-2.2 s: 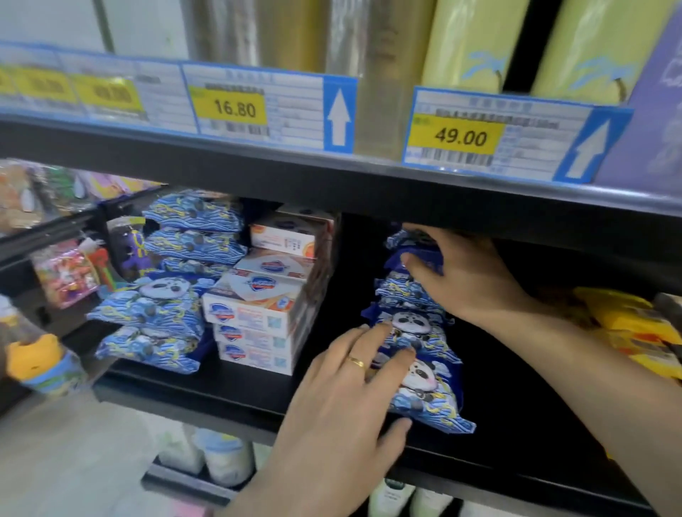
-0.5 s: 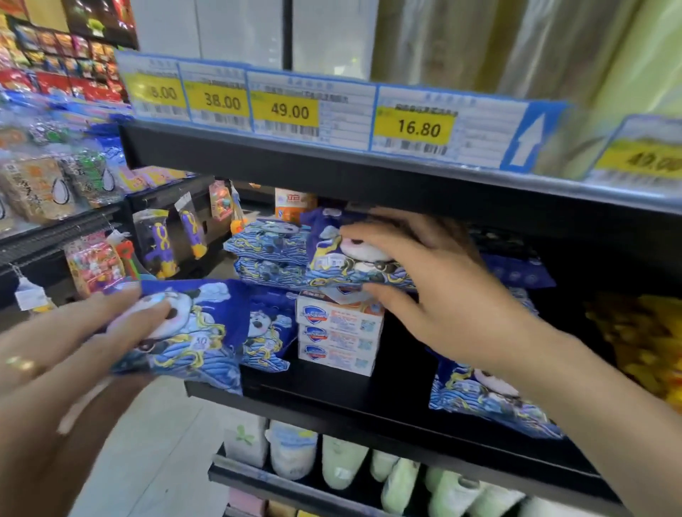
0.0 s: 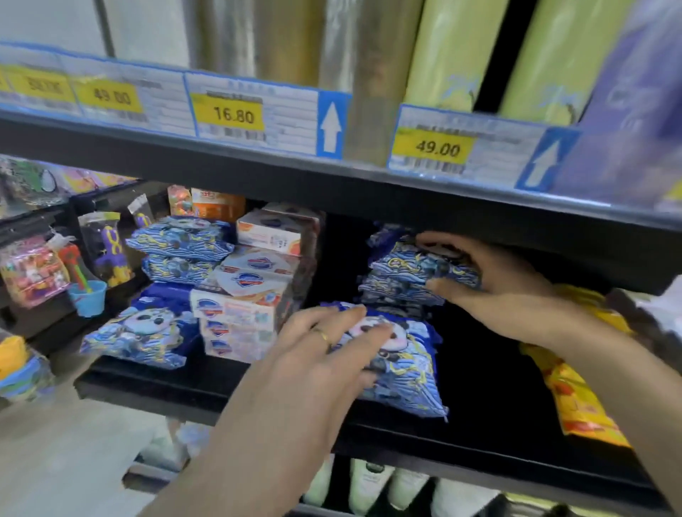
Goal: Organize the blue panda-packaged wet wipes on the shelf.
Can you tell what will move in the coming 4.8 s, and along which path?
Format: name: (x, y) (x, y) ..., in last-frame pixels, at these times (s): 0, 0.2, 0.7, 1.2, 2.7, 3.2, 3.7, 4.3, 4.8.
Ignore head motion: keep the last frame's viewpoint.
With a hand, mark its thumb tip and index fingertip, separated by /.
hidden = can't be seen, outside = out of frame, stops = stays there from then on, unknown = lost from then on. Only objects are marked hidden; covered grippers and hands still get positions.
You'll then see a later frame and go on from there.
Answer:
blue panda wet wipes pack: (392, 357) (402, 360) (411, 355) (414, 358) hidden hidden (408, 372) stops
blue panda wet wipes pack: (422, 263) (412, 283) (396, 296) (395, 299) (402, 297) (402, 297) hidden hidden hidden
blue panda wet wipes pack: (144, 329) (144, 329) (144, 329) (144, 329) (166, 323) (260, 323) (394, 323) (418, 323) (416, 323)
blue panda wet wipes pack: (181, 238) (181, 238) (181, 238) (181, 238) (162, 231) (126, 231) (416, 252) (402, 261) (398, 265)
left hand: (389, 403)/(387, 351) (386, 393)/(400, 347) (403, 364)/(413, 310) (408, 372)/(413, 320) (137, 371)/(154, 315) unknown
right hand: (426, 279)/(424, 237) (415, 302)/(405, 262) (404, 299)/(389, 276) (404, 300)/(388, 284) (174, 237)/(167, 210) (177, 239)/(150, 198) (430, 263)/(422, 231) (415, 272)/(399, 259) (410, 265)/(399, 252)

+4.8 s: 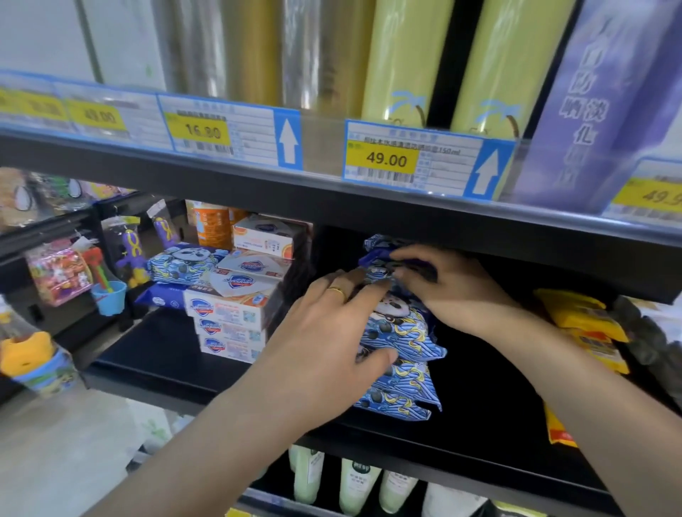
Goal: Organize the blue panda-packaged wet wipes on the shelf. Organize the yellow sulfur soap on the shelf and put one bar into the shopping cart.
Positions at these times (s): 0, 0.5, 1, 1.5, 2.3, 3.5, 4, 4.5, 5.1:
blue panda wet wipes pack: (396, 325) (373, 327) stops
blue panda wet wipes pack: (384, 269) hidden hidden hidden (266, 262) hidden hidden hidden hidden
blue panda wet wipes pack: (185, 263) (185, 263) (177, 261) (178, 261) (156, 266) (419, 234) (425, 239) (432, 244) (413, 244)
dark blue panda wet wipes pack: (163, 295) (163, 295) (163, 295) (174, 294) (142, 295) (414, 274) (413, 276) (407, 277) (397, 275)
left hand: (400, 339)/(395, 260) (160, 325)/(170, 266) (138, 301)/(150, 267) (153, 304)/(158, 266) (135, 321)/(144, 281) (411, 287)/(425, 242) (422, 293)/(426, 237) (410, 293)/(413, 239) (525, 468)/(552, 377)
right hand: (397, 269)/(387, 257) (203, 245)/(197, 226) (163, 278)/(176, 243) (172, 272)/(166, 233) (141, 298)/(125, 233) (431, 239)/(431, 231) unknown

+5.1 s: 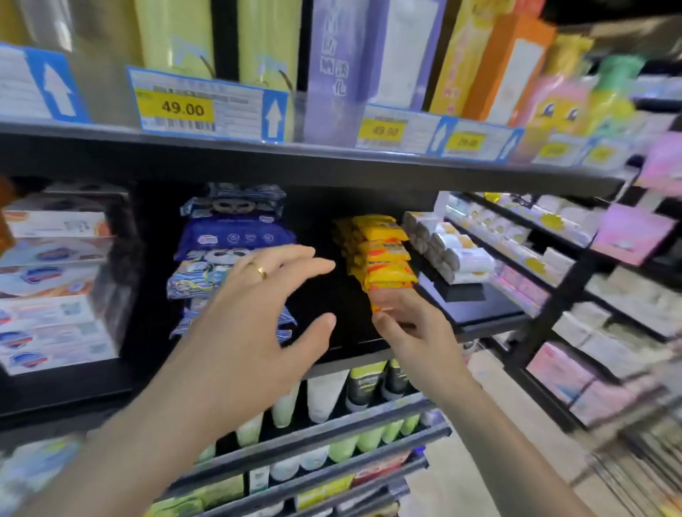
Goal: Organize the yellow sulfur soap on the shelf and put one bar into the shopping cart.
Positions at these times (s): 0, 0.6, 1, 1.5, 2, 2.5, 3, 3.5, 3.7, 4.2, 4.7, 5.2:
yellow sulfur soap bar: (390, 298) (390, 298) (395, 299) (406, 300) (403, 301) (415, 306) (426, 297) (419, 311) (418, 315) (405, 298) (424, 304) (422, 319)
left hand: (336, 319)/(344, 261) (382, 320)/(371, 306) (382, 322)/(369, 307) (404, 289)/(385, 294) (400, 306)/(393, 297) (413, 309)/(410, 298) (404, 289)/(399, 298) (417, 293)/(412, 313) (409, 307)/(404, 312) (398, 303)/(394, 291) (414, 319)/(417, 293) (411, 341)/(418, 288)
right hand: (377, 312)/(369, 296) (449, 330)/(443, 315) (412, 310)/(409, 285) (425, 304)/(425, 286) (429, 296)/(418, 278) (432, 300)/(423, 296) (440, 305)/(438, 288) (431, 327)/(439, 299) (435, 330)/(439, 303) (450, 300)/(448, 278) (452, 275)/(413, 300) (426, 307)/(418, 296)

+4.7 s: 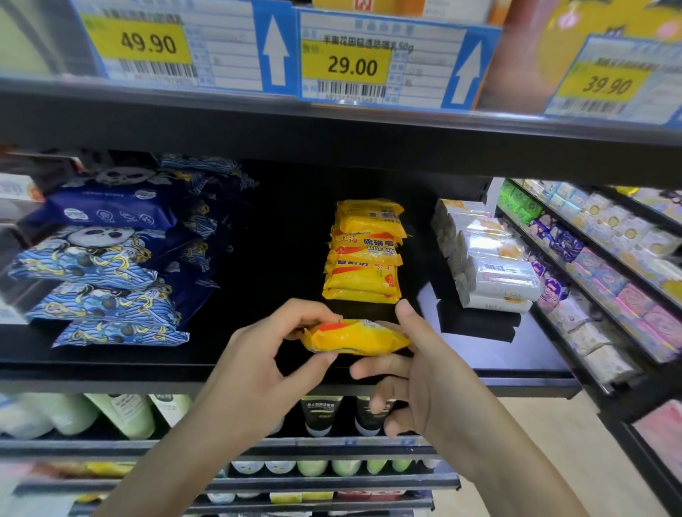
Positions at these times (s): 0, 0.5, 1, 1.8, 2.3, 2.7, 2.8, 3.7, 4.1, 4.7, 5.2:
yellow sulfur soap bar: (355, 338) (352, 358) (339, 350) (285, 288) (269, 283) stops
yellow sulfur soap bar: (370, 221) (370, 221) (370, 221) (370, 221) (370, 221) (366, 219) (364, 218) (325, 326) (315, 327) (322, 331) (329, 340)
left hand: (333, 356)/(341, 320) (327, 386)/(342, 315) (345, 386)/(345, 319) (273, 294)/(284, 261) (295, 332)/(310, 301) (298, 339)/(310, 324) (297, 340)/(309, 323) (317, 316)/(329, 316) (305, 327)/(314, 317) (315, 345)/(327, 317) (313, 384)/(306, 293)
right hand: (397, 304)/(358, 326) (364, 342)/(369, 322) (344, 344)/(355, 308) (357, 357)/(350, 335) (389, 305)/(389, 282) (378, 227)/(372, 203) (369, 226)/(361, 200) (330, 347)/(333, 293) (378, 314)/(382, 293) (369, 293)/(328, 329) (355, 328)/(344, 314)

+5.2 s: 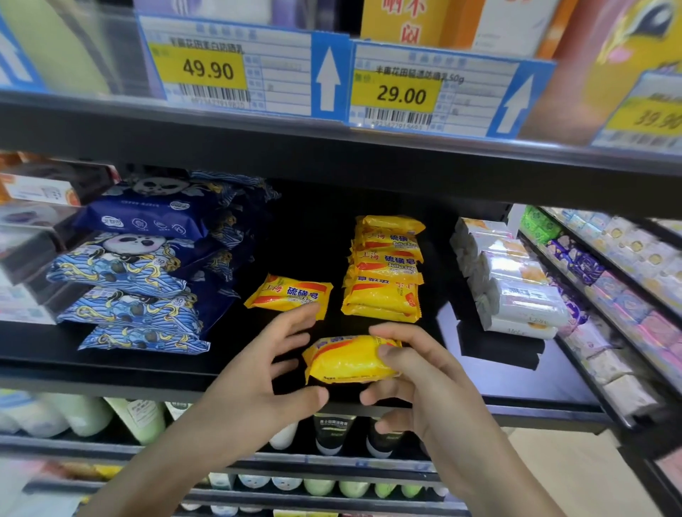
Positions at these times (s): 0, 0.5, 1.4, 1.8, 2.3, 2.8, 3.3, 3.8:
yellow sulfur soap bar: (351, 359) (353, 349) (340, 352) (339, 358) (365, 357) outside outside outside
left hand: (333, 403)/(329, 310) (302, 322)/(327, 334) (325, 374)/(324, 348) (329, 380)/(331, 350) (349, 378)/(347, 357) (402, 430)/(419, 418) outside outside
right hand: (378, 348)/(367, 333) (381, 365)/(377, 330) (374, 369)/(389, 337) (375, 375)/(379, 346) (363, 377)/(376, 336) outside outside outside

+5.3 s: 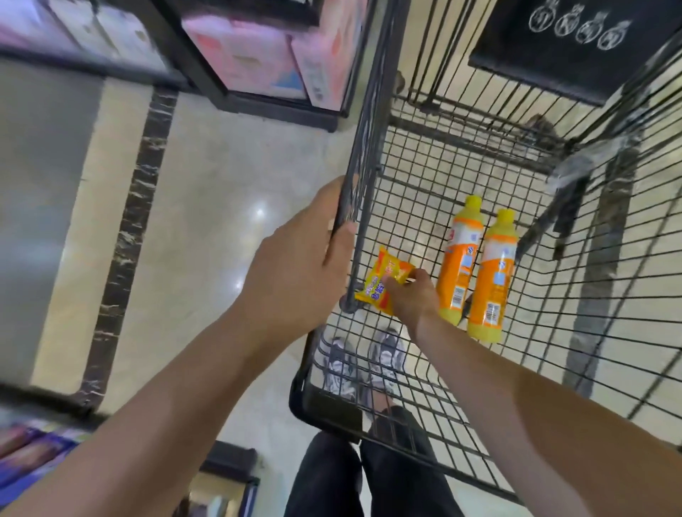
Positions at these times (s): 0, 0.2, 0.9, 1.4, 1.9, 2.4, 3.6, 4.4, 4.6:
yellow sulfur soap bar: (385, 281) (386, 280) (390, 294) (390, 294) hidden hidden hidden hidden hidden
left hand: (350, 217)/(359, 172) (354, 228)/(358, 185) outside unknown

